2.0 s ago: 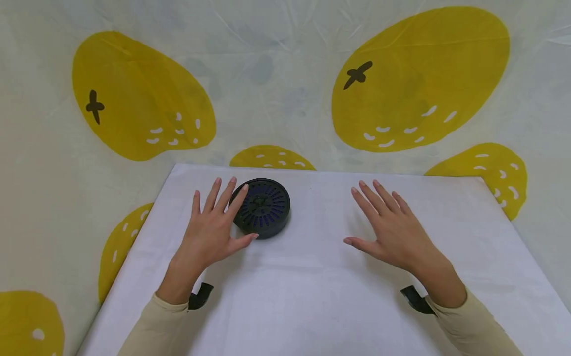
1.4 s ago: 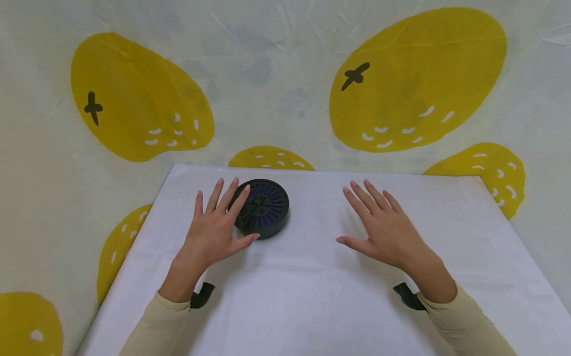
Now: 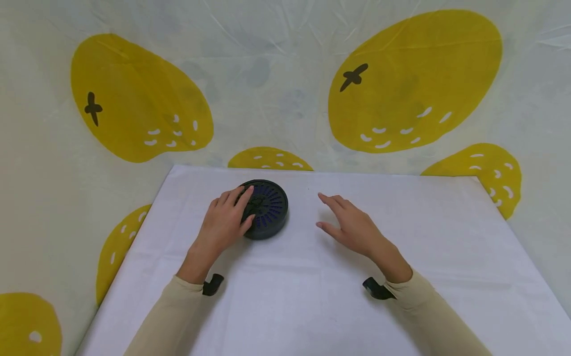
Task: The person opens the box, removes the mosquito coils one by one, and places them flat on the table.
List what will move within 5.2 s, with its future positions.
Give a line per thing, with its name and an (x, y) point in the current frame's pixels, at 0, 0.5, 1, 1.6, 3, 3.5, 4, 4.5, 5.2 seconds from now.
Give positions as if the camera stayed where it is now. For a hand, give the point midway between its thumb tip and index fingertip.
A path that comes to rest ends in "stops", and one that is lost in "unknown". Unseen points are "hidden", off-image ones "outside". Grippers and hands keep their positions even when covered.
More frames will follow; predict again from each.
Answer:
black slotted round lid: (259, 205) (259, 205) (258, 205) (257, 204) (245, 206) (239, 206) (232, 207) (223, 206) (213, 207)
left hand: (258, 203) (259, 203) (260, 203) (259, 202) (244, 202) (237, 202) (230, 202) (221, 202) (210, 202)
right hand: (325, 212) (311, 213) (304, 212) (295, 213) (288, 209) stops

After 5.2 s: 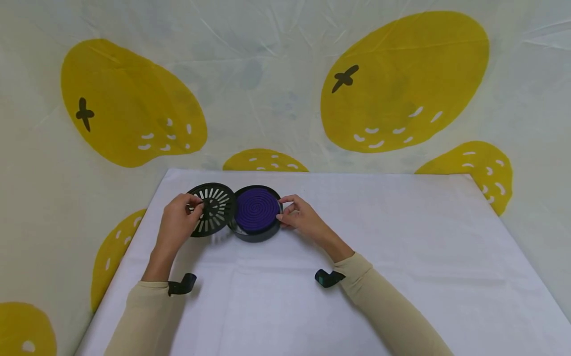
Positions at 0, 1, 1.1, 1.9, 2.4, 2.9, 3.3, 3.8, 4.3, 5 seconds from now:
black slotted round lid: (208, 210) (195, 210) (194, 212) (191, 216) (187, 219) stops
left hand: (205, 205) (191, 207) (191, 208) (187, 212) (188, 211) (209, 203) (224, 207) (231, 212) stops

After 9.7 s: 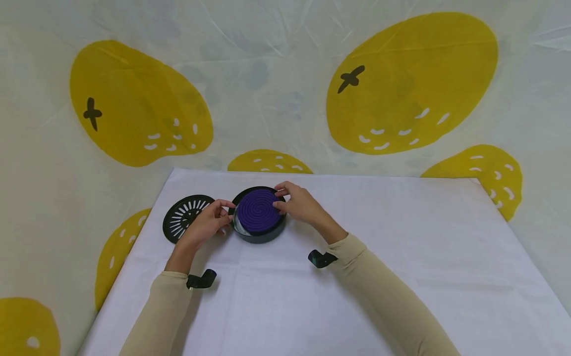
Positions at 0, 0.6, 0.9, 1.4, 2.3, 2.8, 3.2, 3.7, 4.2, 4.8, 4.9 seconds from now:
purple mosquito coil: (260, 211) (259, 211) (256, 213) (257, 212) (257, 212) (256, 212) (258, 212) (262, 209) (268, 206) (278, 203) (281, 203)
right hand: (279, 197) (278, 199) (276, 199) (278, 200) (273, 210) (272, 212) (275, 210) (280, 207) (286, 203) (299, 201) (301, 200)

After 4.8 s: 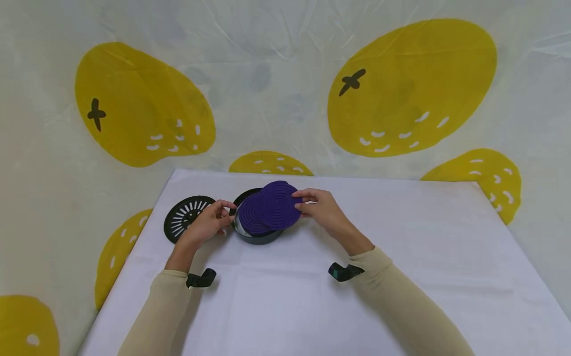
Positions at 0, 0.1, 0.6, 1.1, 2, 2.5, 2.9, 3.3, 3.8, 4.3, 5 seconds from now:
purple mosquito coil: (279, 205) (282, 204) (292, 201) (297, 198) (307, 190) (308, 192) stops
right hand: (300, 202) (302, 202) (312, 199) (318, 194) (328, 188) (329, 189) (328, 191) stops

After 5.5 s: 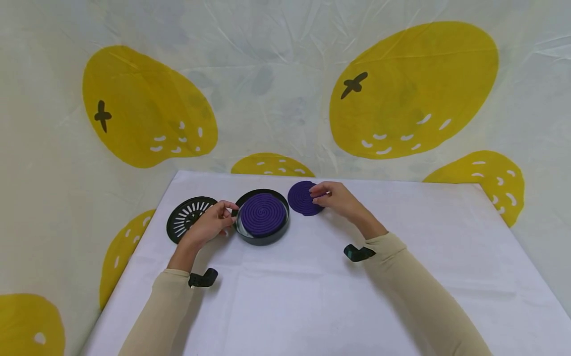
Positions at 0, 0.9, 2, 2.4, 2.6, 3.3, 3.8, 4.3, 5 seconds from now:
right hand: (319, 196) (295, 199) (277, 203) (279, 201) (280, 200) (280, 198) (278, 205) (277, 209) (277, 211)

